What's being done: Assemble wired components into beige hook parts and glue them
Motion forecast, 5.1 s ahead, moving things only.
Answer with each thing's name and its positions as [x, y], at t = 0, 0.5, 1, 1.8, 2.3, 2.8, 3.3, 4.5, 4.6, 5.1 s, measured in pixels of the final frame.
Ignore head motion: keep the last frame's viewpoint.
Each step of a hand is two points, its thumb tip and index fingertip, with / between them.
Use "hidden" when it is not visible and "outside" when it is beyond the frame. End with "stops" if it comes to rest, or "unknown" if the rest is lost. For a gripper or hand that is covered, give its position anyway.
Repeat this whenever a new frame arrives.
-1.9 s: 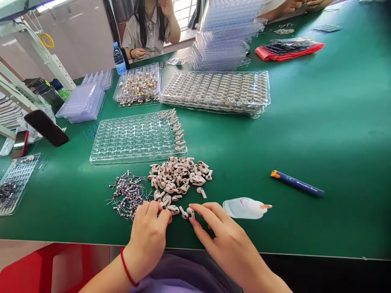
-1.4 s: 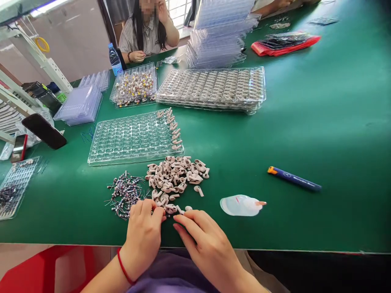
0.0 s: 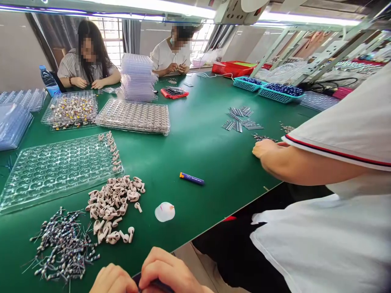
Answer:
beige hook-shaped shell: [131, 234] [131, 234] [131, 234] [122, 238] [121, 271] [126, 278] [127, 276] [131, 282] stops
small wired component: hidden hidden [155, 280] [154, 258] [147, 279] [144, 281] [146, 285] [147, 289] [147, 289] [148, 284]

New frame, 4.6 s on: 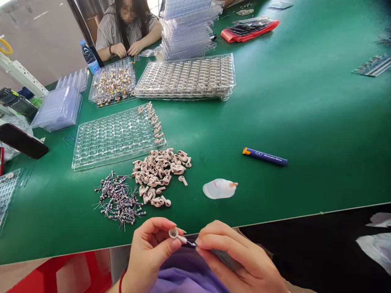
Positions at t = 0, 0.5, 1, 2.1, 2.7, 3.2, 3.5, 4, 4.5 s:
beige hook-shaped shell: [177, 235] [177, 235] [176, 234] [179, 238] [183, 241] [185, 245] [188, 244] [188, 245] [188, 248]
left hand: [183, 242]/[173, 229] [183, 243]/[173, 228] [183, 241]/[173, 228] [185, 245]/[177, 232] [186, 248]/[183, 239] [188, 250]/[185, 241] [188, 254]/[187, 246] [189, 256]/[188, 250] [193, 250]/[190, 256]
right hand: [205, 247]/[200, 252] [204, 245]/[203, 250] [203, 246]/[199, 246] [204, 250]/[198, 251] [198, 246]/[194, 246] [197, 249]/[193, 247] [200, 250]/[194, 247] stops

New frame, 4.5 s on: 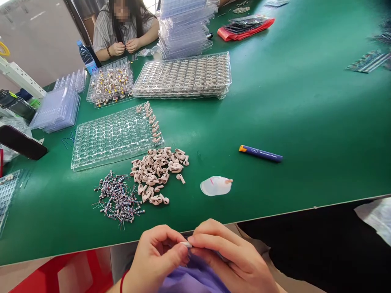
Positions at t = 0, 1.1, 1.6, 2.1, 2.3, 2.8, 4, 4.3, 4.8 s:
translucent glue bottle: [216, 186] [216, 186] [216, 186] [216, 186] [216, 186] [216, 186] [216, 186] [214, 204] [209, 238]
beige hook-shaped shell: [185, 244] [185, 244] [185, 244] [188, 243] [189, 245] [189, 248] [168, 221] [164, 216] [164, 217]
left hand: [190, 246]/[188, 252] [187, 246]/[187, 250] [188, 247]/[189, 249] [182, 249]/[189, 243] [183, 249]/[189, 245] [183, 252]/[189, 246] [160, 229]/[168, 225] [159, 221]/[164, 218] [160, 221]/[164, 218]
right hand: [198, 246]/[189, 245] [196, 245]/[190, 248] [196, 245]/[188, 247] [196, 245]/[190, 244] [196, 245]/[191, 247] [197, 249]/[190, 249] [209, 196]/[227, 171] [206, 212]/[206, 188] [205, 242]/[201, 225]

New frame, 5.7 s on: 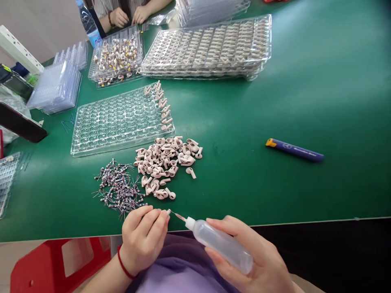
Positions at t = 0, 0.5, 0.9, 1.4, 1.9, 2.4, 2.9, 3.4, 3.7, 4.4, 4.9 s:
translucent glue bottle: [221, 243] [230, 194] [230, 197] stops
beige hook-shaped shell: [168, 212] [170, 237] [168, 252] [168, 245] [175, 260] [183, 278] [184, 283] [181, 275] [180, 271] [182, 271] [180, 267]
small wired component: hidden [174, 237] [166, 244] [165, 237] [173, 251] [182, 270] [183, 274] [180, 266] [178, 262] [179, 261] [175, 254]
left hand: [163, 216]/[169, 214] [162, 239]/[169, 235] [172, 251]/[171, 258] [170, 242]/[173, 250] [178, 258]/[174, 264] [189, 279]/[182, 283] [190, 283]/[184, 285] [187, 275]/[183, 280] [185, 272]/[182, 277] [184, 268]/[183, 272] [178, 260]/[181, 261]
right hand: [212, 246]/[211, 227] [215, 198]/[224, 180] [194, 254]/[182, 256] [179, 244]/[172, 249] [186, 244]/[173, 248] [191, 257]/[180, 268] [189, 260]/[182, 272] [191, 259]/[177, 261] [196, 262]/[181, 265] [194, 261]/[178, 262] [194, 272]/[195, 275]

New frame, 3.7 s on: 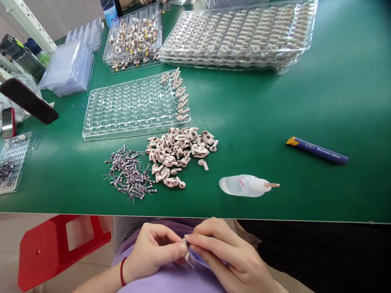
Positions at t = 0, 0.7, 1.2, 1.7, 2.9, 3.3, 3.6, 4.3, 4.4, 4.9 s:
beige hook-shaped shell: [186, 249] [188, 249] [186, 245] [185, 237] stops
left hand: [192, 249]/[186, 254] [191, 246]/[187, 251] [186, 239]/[186, 241] [191, 244]/[185, 242] [186, 245]/[189, 241] [186, 243]/[189, 241] [186, 246]/[188, 244] [184, 249]/[187, 245] [183, 250]/[187, 244] [182, 259]/[190, 247]
right hand: [201, 242]/[188, 243] [200, 241]/[186, 240] [201, 249]/[201, 252] [192, 242]/[191, 245] [194, 240]/[189, 245] stops

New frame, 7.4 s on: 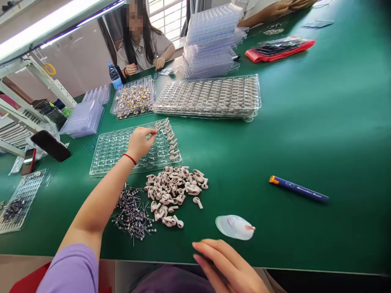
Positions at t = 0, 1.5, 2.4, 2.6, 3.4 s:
beige hook-shaped shell: [179, 222] [176, 220] [178, 247] [175, 255] [177, 259]
small wired component: hidden [203, 242] [196, 259] [195, 266] [196, 272]
left hand: [155, 136]/[159, 135] [182, 225]/[184, 225] [177, 254]/[174, 248] [171, 248]/[173, 248] [173, 247]/[176, 249]
right hand: [205, 256]/[195, 247] [216, 255]/[209, 253] [209, 269]/[204, 268] [211, 276]/[206, 276] [209, 274]/[206, 277]

